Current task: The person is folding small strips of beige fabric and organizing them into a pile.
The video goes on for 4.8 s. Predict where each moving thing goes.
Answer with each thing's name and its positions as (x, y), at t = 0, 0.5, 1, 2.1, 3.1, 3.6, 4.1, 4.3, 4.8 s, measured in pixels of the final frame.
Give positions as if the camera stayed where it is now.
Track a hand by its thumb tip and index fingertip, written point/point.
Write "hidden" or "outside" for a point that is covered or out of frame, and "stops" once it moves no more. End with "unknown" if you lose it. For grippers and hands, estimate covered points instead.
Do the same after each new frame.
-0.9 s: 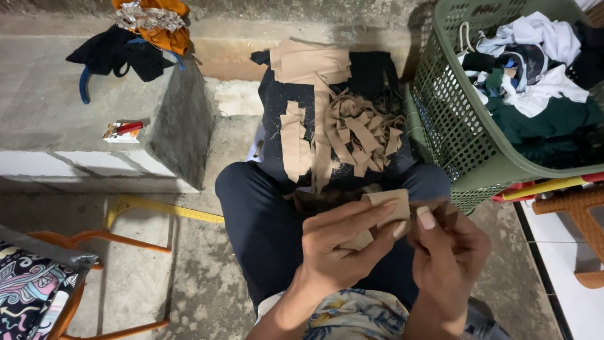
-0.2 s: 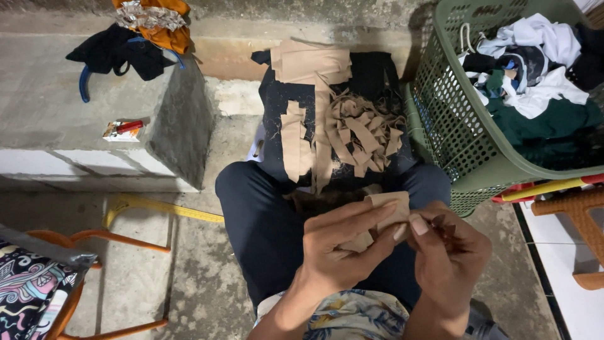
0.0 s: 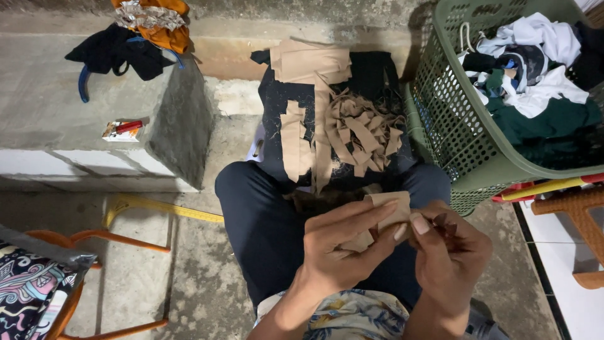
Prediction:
small red-handled tool: hidden (421, 229) (414, 216) (414, 215) (423, 228) (428, 234) (418, 219) stops
left hand: (395, 235)/(392, 205) (388, 229)/(382, 199) (394, 225)/(380, 196) (396, 226)/(384, 196) (392, 234)/(386, 193) (392, 221)/(378, 197) stops
right hand: (419, 222)/(413, 221) (440, 217)/(402, 198) (425, 219)/(405, 240) (424, 217)/(400, 220) (408, 224)/(407, 230) (447, 221)/(420, 197) (429, 219)/(399, 224) stops

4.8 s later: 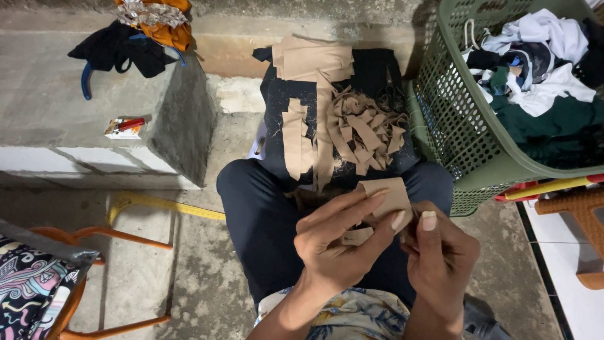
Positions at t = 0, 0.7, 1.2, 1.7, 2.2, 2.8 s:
right hand: (428, 217)/(399, 219) (425, 218)/(399, 224) (429, 218)/(401, 219) (430, 217)/(403, 217) (429, 215)/(403, 220) (437, 215)/(418, 245)

